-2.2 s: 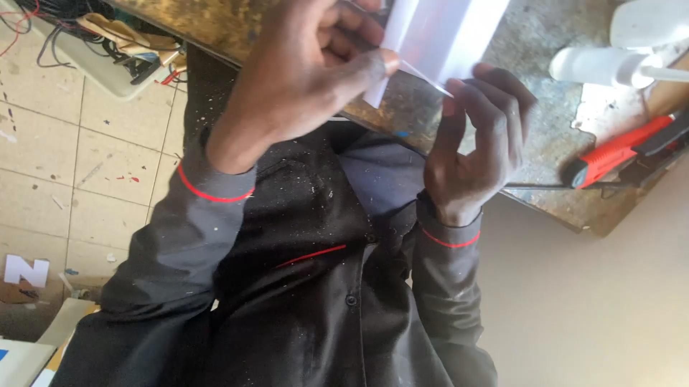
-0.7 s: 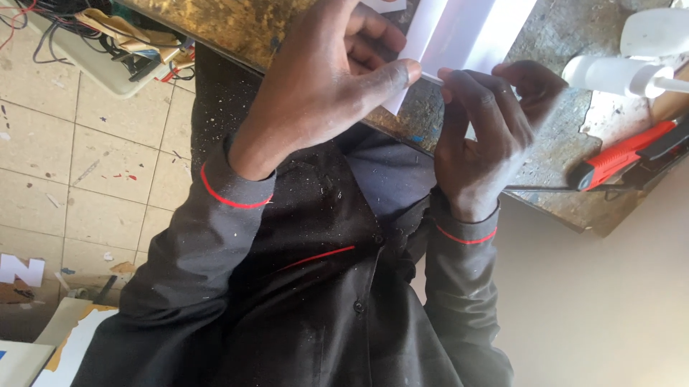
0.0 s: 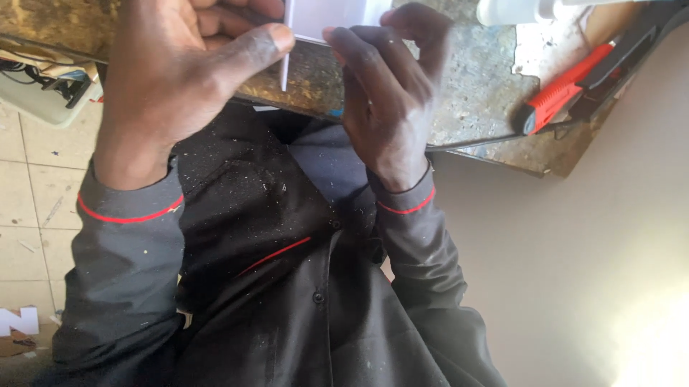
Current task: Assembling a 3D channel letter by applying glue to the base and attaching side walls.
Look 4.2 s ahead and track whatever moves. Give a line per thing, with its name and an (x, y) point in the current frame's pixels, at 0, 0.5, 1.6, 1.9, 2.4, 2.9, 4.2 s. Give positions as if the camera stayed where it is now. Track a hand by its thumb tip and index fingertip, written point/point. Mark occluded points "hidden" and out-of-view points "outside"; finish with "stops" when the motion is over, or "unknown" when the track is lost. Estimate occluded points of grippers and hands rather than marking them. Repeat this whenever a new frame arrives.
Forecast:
left hand: (288, 38)/(275, 16) (295, 39)/(278, 21) (289, 22)/outside (301, 34)/(282, 21) (292, 34)/(280, 14) (293, 34)/(278, 8) (295, 42)/(243, 37)
right hand: (351, 40)/(330, 35) (349, 39)/(328, 38) (346, 34)/(328, 39) (356, 39)/(331, 39) (375, 46)/(339, 40) (380, 45)/(340, 41) (353, 37)/(332, 40)

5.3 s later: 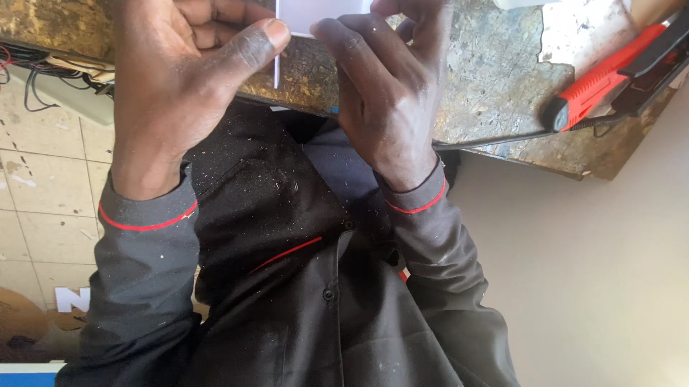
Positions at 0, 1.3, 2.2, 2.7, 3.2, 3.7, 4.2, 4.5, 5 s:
short white plastic strip: (303, 35) (413, 66) (308, 43) (310, 42) (314, 43) (360, 48) (355, 48) (357, 47) (341, 33)
left hand: (280, 26)/(262, 22) (270, 41)/(250, 62) (277, 33)/outside (288, 33)/outside (290, 28)/outside (286, 27)/outside (279, 33)/outside (277, 35)/outside (287, 48)/outside
right hand: (354, 30)/(316, 33) (272, 27)/(273, 17) (345, 31)/(323, 45) (345, 31)/(325, 42) (326, 58)/(322, 5) (533, 44)/(576, 39) outside outside outside

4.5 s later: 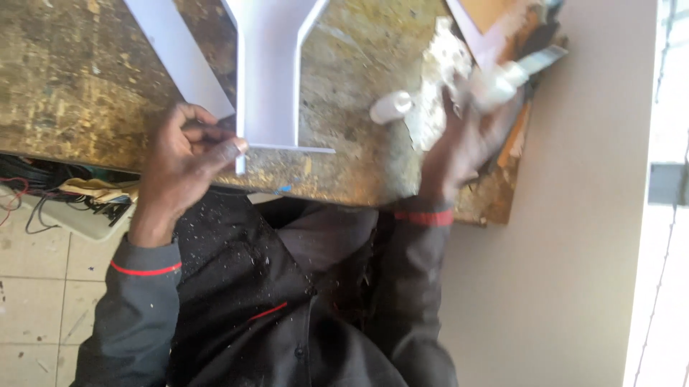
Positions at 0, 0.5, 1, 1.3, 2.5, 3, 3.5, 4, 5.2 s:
white glue bottle with short nozzle: (497, 86) (328, 112) (291, 102) (293, 108) (288, 109) (279, 112) (295, 104) (284, 106) (282, 93)
short white plastic strip: (289, 148) (277, 141) (264, 139) (265, 139) (263, 140) (254, 139) (261, 141) (258, 141) (266, 134)
right hand: (472, 88)/(512, 75) (316, 112)/(330, 103) (270, 103)/(281, 92) (273, 114)/(283, 97) (272, 116)/(279, 99) (261, 125)/(266, 98) (278, 120)/(288, 90) (267, 118)/(275, 95) (270, 105)/(274, 88)

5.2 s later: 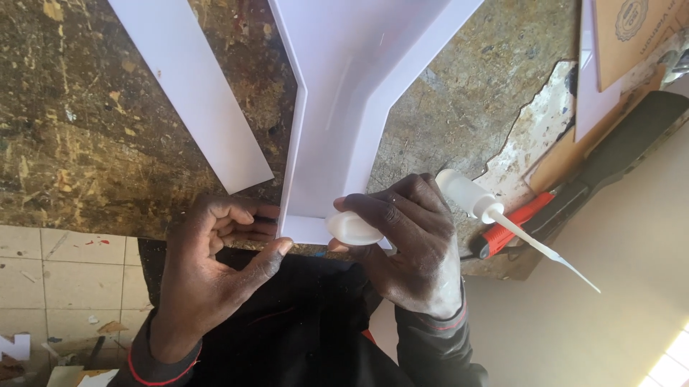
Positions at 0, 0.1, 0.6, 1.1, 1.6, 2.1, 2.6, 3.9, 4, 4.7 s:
white glue bottle with short nozzle: (354, 228) (350, 227) (346, 235) (450, 284) (451, 236) stops
short white plastic strip: (312, 230) (312, 231) (317, 230) (322, 209) (315, 173) (321, 165) (325, 159) (327, 165) (328, 163) (321, 162)
left hand: (286, 249)/(249, 225) (286, 249)/(249, 225) (288, 247)/(250, 223) (283, 252)/(248, 226) (283, 239)/(246, 226) (282, 239)/(244, 230) (286, 237)/(247, 234) (292, 243)/(270, 243) (291, 244)/(273, 244) (291, 250)/(279, 249)
right hand: (331, 224)/(341, 206) (326, 230)/(336, 204) (329, 225)/(333, 206) (450, 299)/(489, 278) (431, 233)/(450, 226) (451, 272)/(465, 279) (373, 240)/(373, 242) (372, 235)/(371, 235) stops

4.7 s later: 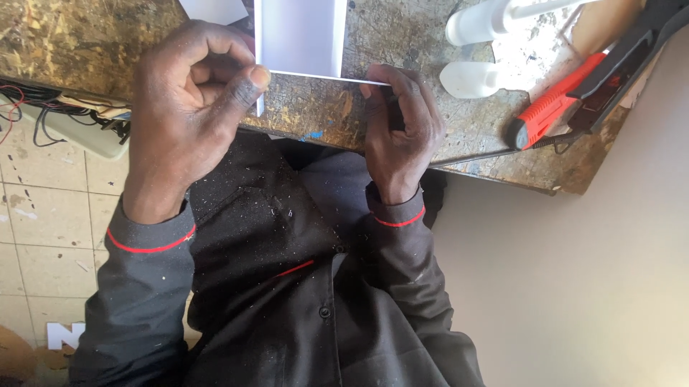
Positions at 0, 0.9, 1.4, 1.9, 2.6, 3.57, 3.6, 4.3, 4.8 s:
white glue bottle with short nozzle: (472, 80) (472, 80) (472, 80) (472, 80) (437, 121) (297, 99) (295, 98) (292, 96) (302, 83)
short white plastic strip: (327, 77) (326, 76) (322, 75) (323, 77) (304, 74) stops
left hand: (267, 69)/(254, 70) (284, 92)/(253, 79) (286, 68)/(245, 78) (284, 69)/(244, 74) (256, 106)/(233, 80) (233, 121)/(233, 91) (232, 121)/(233, 91) (240, 114)/(235, 89) (246, 114)/(238, 91)
right hand: (370, 81)/(370, 76) (368, 83)/(368, 77) (364, 84)/(366, 75) (470, 120)/(533, 109) (417, 132)/(463, 101) (271, 114)/(318, 61) (271, 114)/(317, 60) (272, 107)/(314, 61) (286, 93)/(330, 50)

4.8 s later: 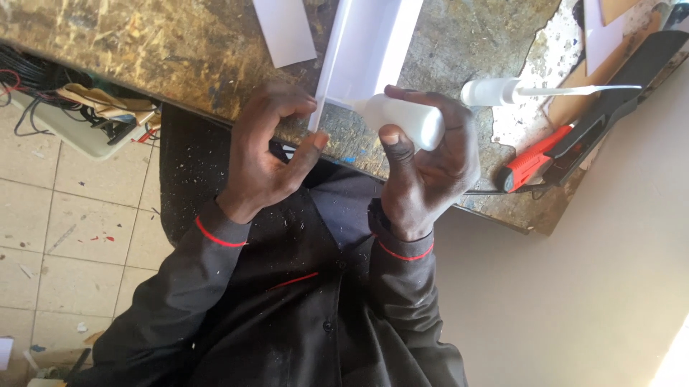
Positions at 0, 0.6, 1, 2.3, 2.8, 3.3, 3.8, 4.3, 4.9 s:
white glue bottle with short nozzle: (403, 120) (422, 80) (423, 47) (499, 163) (532, 109) (529, 114) stops
short white plastic strip: (340, 102) (340, 102) (340, 102) (340, 102) (340, 102) (340, 102) (350, 106) (370, 115) (368, 113)
left hand: (324, 135)/(313, 116) (325, 138)/(311, 111) (325, 145)/(313, 121) (330, 134)/(317, 108) (324, 129)/(320, 95) (326, 136)/(318, 98) (329, 136)/(323, 94) (334, 135)/(328, 94) (338, 135)/(331, 98)
right hand: (390, 125)/(413, 99) (406, 102)/(420, 80) (391, 91)/(412, 69) (461, 168)/(503, 160) (506, 109)/(545, 93) (444, 146)/(446, 135) (361, 116)/(367, 106) (404, 132)/(418, 112) (388, 127)/(402, 114)

